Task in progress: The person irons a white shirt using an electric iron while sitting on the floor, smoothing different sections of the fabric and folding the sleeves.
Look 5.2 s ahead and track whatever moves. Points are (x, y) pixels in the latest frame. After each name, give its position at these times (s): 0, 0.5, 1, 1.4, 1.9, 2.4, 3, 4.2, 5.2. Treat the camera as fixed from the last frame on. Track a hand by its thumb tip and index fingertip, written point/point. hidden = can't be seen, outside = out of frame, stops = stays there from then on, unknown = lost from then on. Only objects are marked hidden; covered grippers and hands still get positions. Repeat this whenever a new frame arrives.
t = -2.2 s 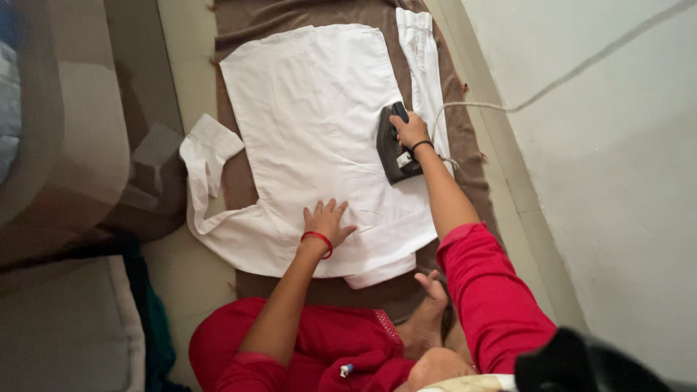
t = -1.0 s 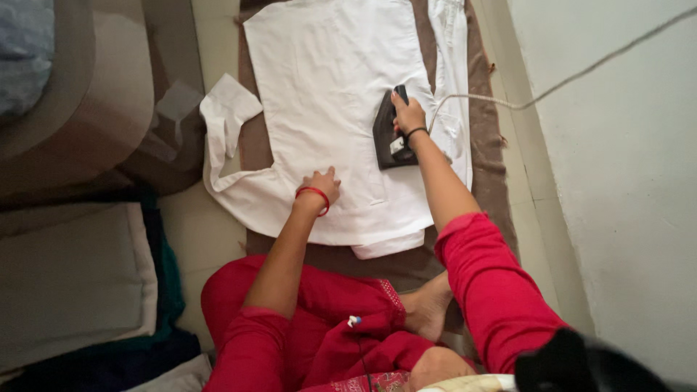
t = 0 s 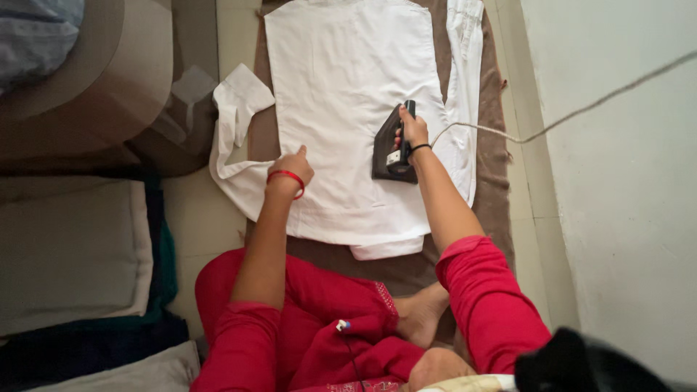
black electric iron: (392, 145) (382, 193) (376, 169) (353, 188) (337, 191) (321, 166) (328, 200) (303, 181) (305, 150)
left hand: (302, 164)/(301, 146) (318, 184)/(318, 165) (310, 189)/(299, 163) (297, 188)/(295, 177) (276, 188)/(282, 180) (291, 183)/(281, 170) (250, 205)/(228, 192) (268, 177)/(262, 168) (245, 140)/(248, 135)
right hand: (402, 107)/(403, 124) (388, 157)/(391, 172) (381, 137)/(384, 151) (351, 154)/(357, 167) (330, 160)/(338, 171) (311, 133)/(320, 145) (316, 169)/(325, 179) (288, 151)/(298, 164) (287, 119)/(303, 138)

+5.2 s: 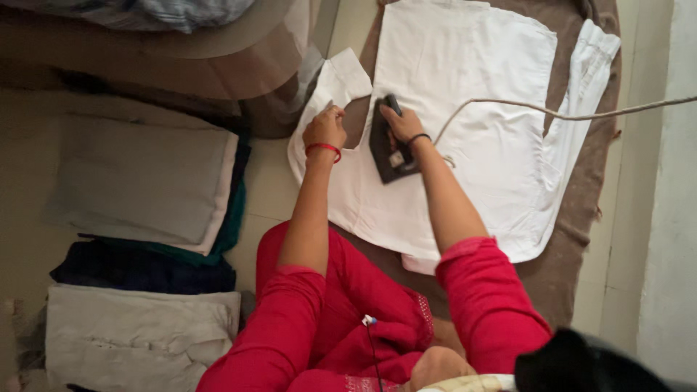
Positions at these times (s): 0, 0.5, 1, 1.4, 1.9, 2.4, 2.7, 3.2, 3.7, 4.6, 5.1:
black electric iron: (390, 142) (412, 211) (412, 207) (493, 225) (412, 207) (460, 207) (497, 210) (489, 199) (499, 188) (519, 107) (511, 128)
left hand: (339, 117)/(342, 114) (352, 117)/(352, 114) (374, 137)/(374, 127) (369, 186)/(381, 143) (367, 146)/(377, 133) (360, 144)/(373, 135) (372, 148)/(378, 134) (397, 181)/(409, 136) (403, 169)/(404, 137) (412, 157)/(416, 128) (410, 157)/(414, 129)
right hand: (383, 107)/(391, 130) (385, 211)/(413, 212) (382, 196)/(407, 209) (468, 217)/(490, 225) (381, 207)/(405, 211) (437, 192)/(456, 208) (487, 177)/(497, 199) (490, 161)/(501, 185) (506, 160)/(515, 168) (533, 71)/(539, 86) (521, 92)/(519, 110)

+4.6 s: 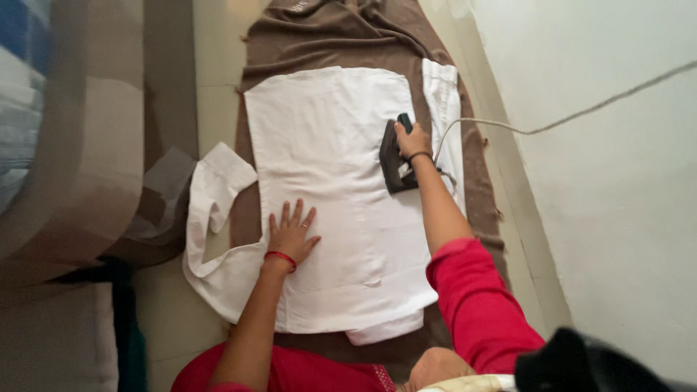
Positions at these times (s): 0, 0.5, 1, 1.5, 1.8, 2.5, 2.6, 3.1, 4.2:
black electric iron: (399, 156) (398, 177) (395, 220) (378, 144) (372, 183) (352, 201) (345, 181) (329, 147) (286, 139)
left hand: (319, 238)/(313, 208) (316, 239)/(311, 209) (317, 241)/(310, 211) (317, 239)/(310, 210) (308, 234)/(305, 207) (301, 227)/(291, 205) (302, 226)/(292, 204) (288, 195)/(289, 184) (239, 204)/(253, 193)
right hand: (396, 124)/(407, 133) (393, 146)/(399, 160) (387, 191)/(395, 203) (372, 111)/(381, 125) (363, 152)/(373, 170) (345, 166)/(354, 180) (337, 146)/(346, 160) (328, 104)/(325, 121) (286, 97)/(286, 116)

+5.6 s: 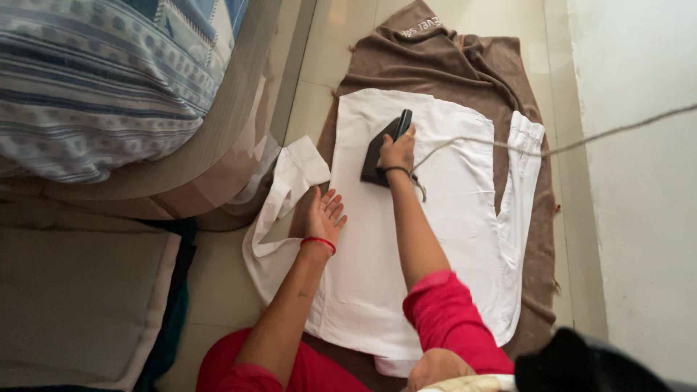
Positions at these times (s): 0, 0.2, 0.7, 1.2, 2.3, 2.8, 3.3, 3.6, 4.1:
black electric iron: (384, 150) (369, 165) (350, 117) (372, 115) (377, 119) (363, 138) (394, 206) (431, 192) (419, 128)
left hand: (315, 191)/(334, 191) (314, 192)/(334, 193) (317, 192)/(338, 194) (312, 190)/(342, 191) (321, 188)/(344, 193) (340, 213)/(337, 198) (351, 213)/(344, 203) (362, 247)/(360, 214) (363, 244)/(360, 211)
right hand: (385, 136)/(413, 125) (369, 150)/(393, 134) (349, 104)/(366, 85) (371, 99)/(396, 86) (378, 107)/(396, 87) (368, 130)/(383, 109) (387, 191)/(398, 172) (423, 175)/(434, 162) (414, 110)/(423, 98)

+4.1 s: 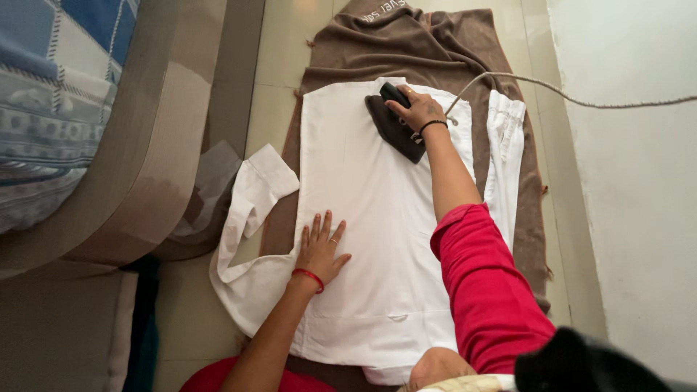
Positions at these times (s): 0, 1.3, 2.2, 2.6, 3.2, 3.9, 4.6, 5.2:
black electric iron: (396, 123) (426, 133) (450, 201) (454, 128) (446, 138) (419, 119) (402, 109) (425, 118)
right hand: (388, 105)/(398, 90) (425, 105)/(444, 104) (455, 173)/(473, 177) (456, 101)/(471, 106) (441, 115)/(457, 110) (409, 100)/(419, 92) (389, 81)/(404, 78) (425, 82)/(435, 93)

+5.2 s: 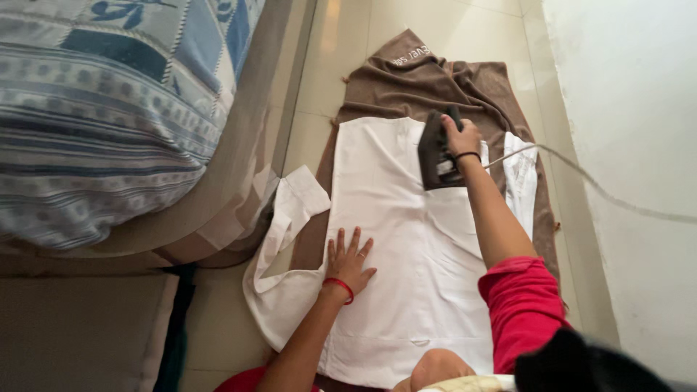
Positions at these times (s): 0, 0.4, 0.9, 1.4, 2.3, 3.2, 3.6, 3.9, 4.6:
black electric iron: (440, 151) (396, 168) (379, 150) (346, 206) (563, 368) outside outside outside outside
left hand: (374, 271)/(370, 239) (374, 270)/(371, 238) (374, 270)/(368, 239) (348, 239)/(343, 247) (340, 284)/(330, 268) (420, 375)/(415, 342) (418, 379)/(411, 349) (419, 383)/(411, 354) (348, 307)/(338, 294)
right hand: (442, 119)/(449, 130) (400, 141)/(407, 149) (383, 120)/(389, 128) (335, 183)/(346, 182) (573, 354)/(572, 359) outside outside outside outside

